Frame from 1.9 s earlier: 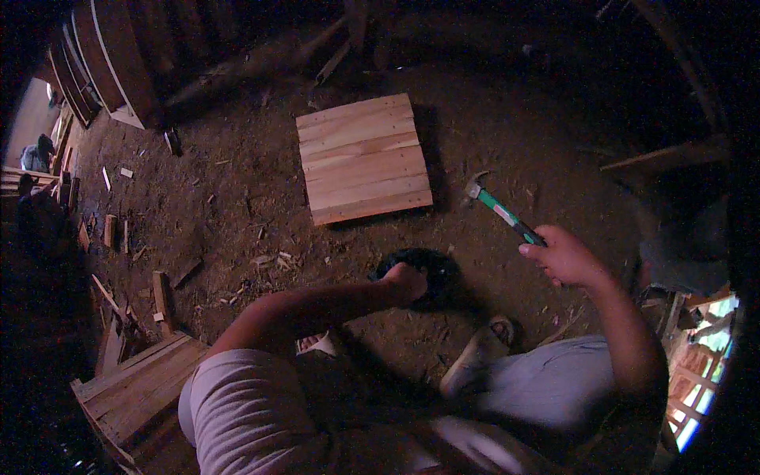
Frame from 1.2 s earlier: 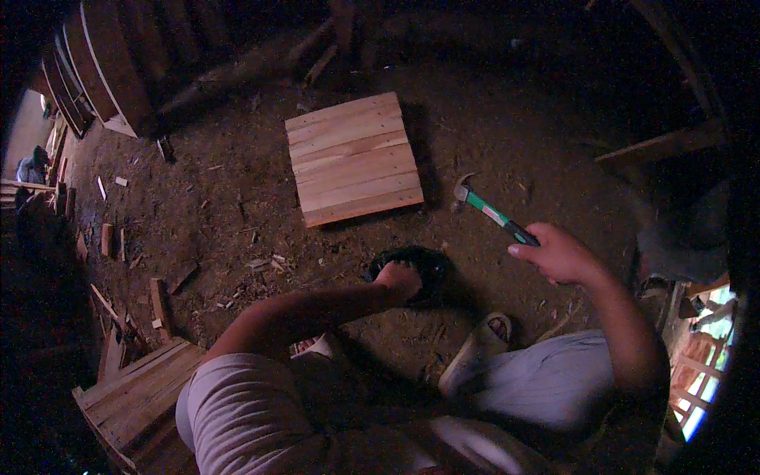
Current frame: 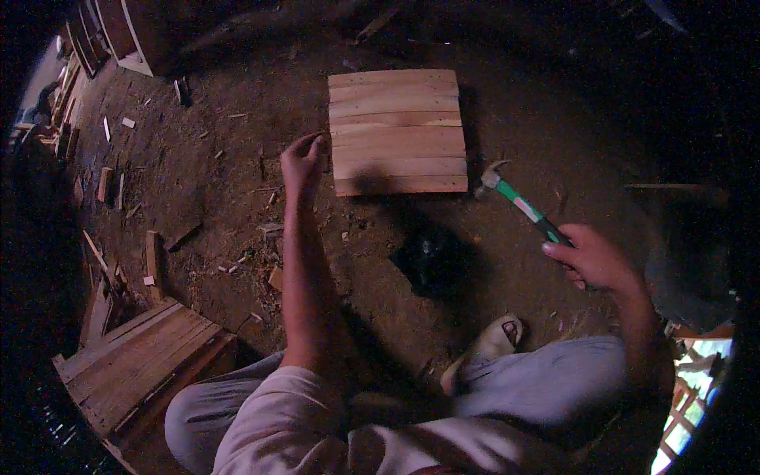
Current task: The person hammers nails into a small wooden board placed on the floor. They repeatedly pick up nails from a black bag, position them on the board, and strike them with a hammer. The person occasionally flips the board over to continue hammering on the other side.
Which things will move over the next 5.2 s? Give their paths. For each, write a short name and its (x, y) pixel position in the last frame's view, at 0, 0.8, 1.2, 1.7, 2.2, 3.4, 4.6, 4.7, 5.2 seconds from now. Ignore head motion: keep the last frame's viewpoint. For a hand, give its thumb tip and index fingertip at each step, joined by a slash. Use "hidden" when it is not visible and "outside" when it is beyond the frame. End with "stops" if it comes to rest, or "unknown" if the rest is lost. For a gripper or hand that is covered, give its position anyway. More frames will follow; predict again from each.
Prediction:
green-handled claw hammer: (530, 211) (533, 212) (533, 212) (533, 214) (480, 196) (379, 135) (386, 155) (388, 150) (400, 135)
small metal nail: (322, 134) (353, 136) (354, 137) (354, 137) (359, 137) (361, 138) hidden hidden hidden
left hand: (324, 140)/(324, 135) (349, 142)/(347, 132) (350, 143)/(345, 133) (350, 144)/(346, 133) (357, 146)/(355, 134) (356, 144)/(354, 135) (335, 142)/(311, 130) (337, 141)/(311, 129) (335, 141)/(304, 134)
right hand: (545, 250)/(555, 256) (553, 258)/(560, 259) (553, 257)/(561, 259) (553, 259)/(561, 261) (504, 230)/(507, 217) (401, 186)/(405, 159) (405, 184)/(414, 180) (407, 180)/(415, 177) (406, 185)/(416, 183)

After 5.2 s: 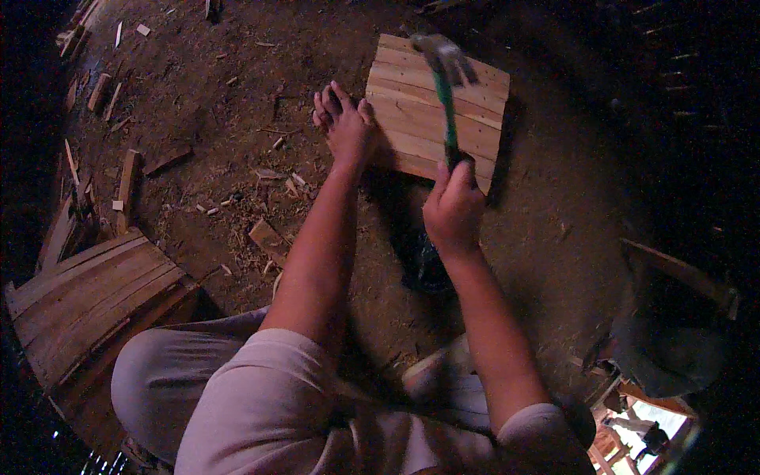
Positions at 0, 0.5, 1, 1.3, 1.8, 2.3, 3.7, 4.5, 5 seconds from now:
green-handled claw hammer: (449, 119) (420, 140) (461, 113) (568, 204) (565, 227) (565, 226) (564, 226) (560, 227) (552, 225)
left hand: (368, 102)/(338, 84) (365, 103)/(334, 87) (376, 105)/(360, 92) (459, 256)/(461, 245) (420, 271)/(423, 267) (439, 278)/(443, 271) (396, 126)/(393, 117) (385, 136)/(392, 115) (390, 130)/(393, 118)
right hand: (439, 171)/(448, 173) (428, 169)/(437, 172) (468, 159)/(476, 163) (559, 253)/(556, 266) (557, 267)/(563, 280) (557, 262)/(563, 275) (560, 268)/(566, 274) (556, 268)/(560, 273) (548, 266)/(551, 266)

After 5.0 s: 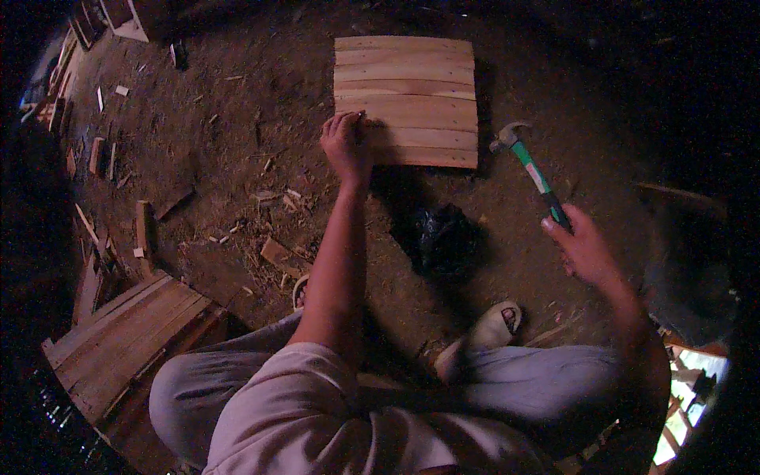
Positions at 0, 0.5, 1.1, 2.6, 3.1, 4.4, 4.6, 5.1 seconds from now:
green-handled claw hammer: (537, 177) (405, 123) (396, 138) (402, 144) (433, 126) (407, 142) (491, 170) (552, 224)
small metal nail: (362, 116) (373, 114) (374, 117) hidden (374, 131) hidden hidden hidden
right hand: (542, 222)/(548, 220) (425, 171)/(428, 145) (417, 191)/(423, 163) (424, 183)/(434, 183) (435, 179)/(445, 179) (428, 176)/(439, 180) (515, 219)/(526, 222) (553, 262)/(571, 268)

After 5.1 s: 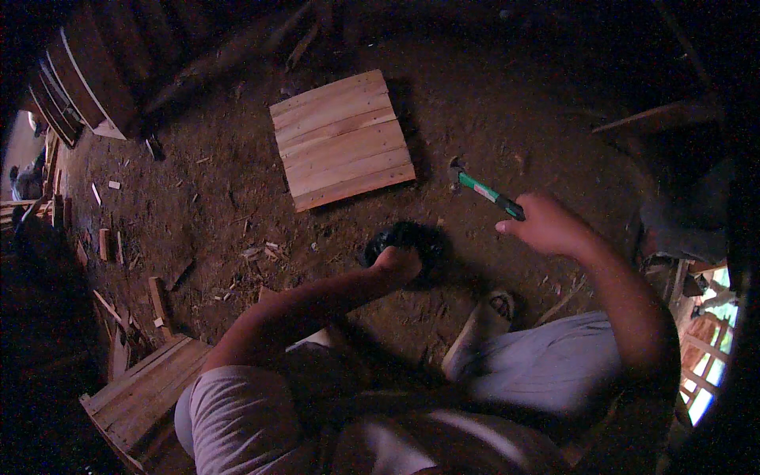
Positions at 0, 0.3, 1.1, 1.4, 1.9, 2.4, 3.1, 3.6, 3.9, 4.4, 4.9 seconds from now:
green-handled claw hammer: (487, 194) (479, 192) (477, 196) (480, 196) (476, 197) (467, 197) (444, 198) (452, 199) (450, 197) (449, 198) (435, 193)
small metal nail: hidden hidden hidden hidden (429, 212) (333, 163) (308, 182) (309, 175) stops
left hand: (406, 270)/(405, 268) (408, 273)/(406, 271) (428, 267)/(426, 255) (442, 257)/(436, 245) (436, 216)/(431, 216) (339, 174)/(336, 161) (303, 185)/(304, 179) (309, 182)/(307, 173) (309, 182)/(307, 173) (308, 182)/(307, 173) (314, 185)/(311, 170)
right hand: (501, 228)/(524, 227) (496, 226)/(520, 225) (493, 230)/(521, 228) (495, 229)/(522, 229) (492, 230)/(517, 229) (487, 232)/(510, 229) (465, 227)/(489, 222) (474, 229)/(495, 222) (471, 227)/(493, 221) (472, 228)/(494, 221) (461, 215)/(474, 209)

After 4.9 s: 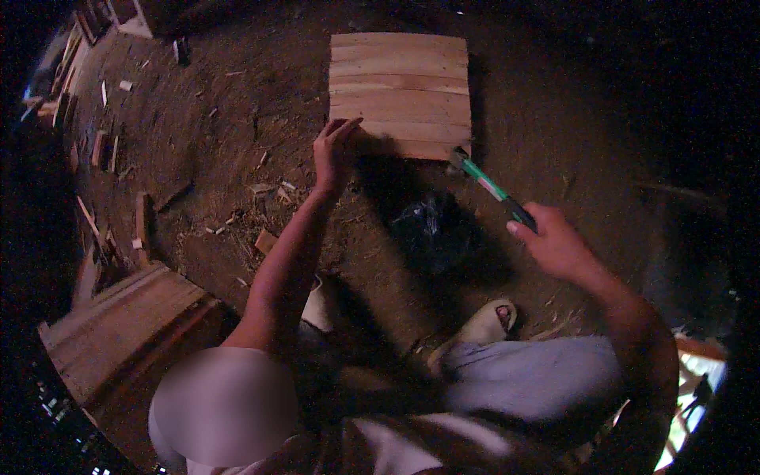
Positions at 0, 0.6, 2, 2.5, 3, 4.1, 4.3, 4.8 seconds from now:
green-handled claw hammer: (494, 190) (403, 143) (408, 154) (410, 149) (419, 142) (402, 152) (406, 149) (410, 140)
left hand: (357, 135)/(359, 117) (359, 132)/(346, 116) (361, 133)/(349, 126) (364, 132)/(352, 124) (373, 136)/(367, 119) (371, 131)/(360, 113) (367, 127)/(357, 112) (356, 136)/(354, 115)
right hand: (514, 223)/(525, 220) (437, 182)/(439, 165) (434, 189)/(441, 172) (434, 189)/(442, 174) (444, 178)/(449, 162) (433, 185)/(439, 170) (434, 181)/(439, 167) (438, 173)/(444, 156)

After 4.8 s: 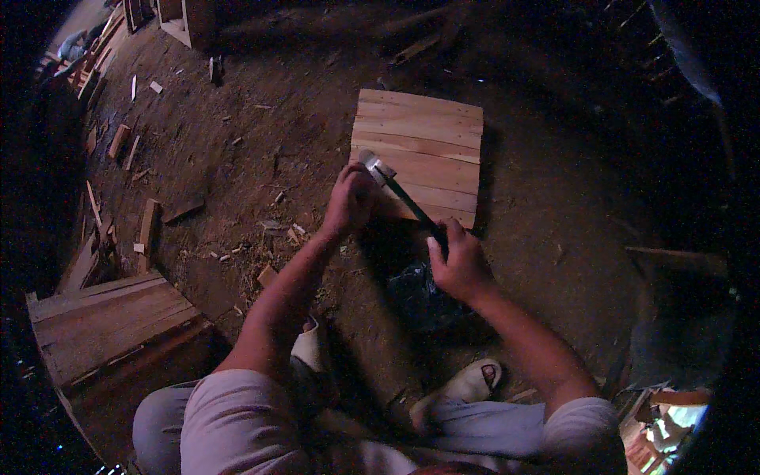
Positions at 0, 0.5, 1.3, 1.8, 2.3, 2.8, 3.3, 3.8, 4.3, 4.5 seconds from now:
green-handled claw hammer: (408, 202) (404, 208) (401, 207) (408, 198) (429, 203) (426, 188) (416, 203) (439, 189) (435, 188) (382, 229)
left hand: (359, 191)/(359, 171) (351, 158)/(331, 135) (345, 158)/(331, 135) (348, 158)/(333, 134) (346, 157)/(332, 133) (377, 200)/(350, 158) (374, 207)/(340, 155) unknown
right hand: (431, 235)/(438, 219) (431, 247)/(436, 233) (433, 245)/(438, 232) (432, 238)/(439, 224) (436, 242)/(441, 239) (443, 222)/(440, 235) (437, 230)/(433, 245) (437, 227)/(435, 241) (441, 227)/(436, 240) (411, 255)/(413, 267)

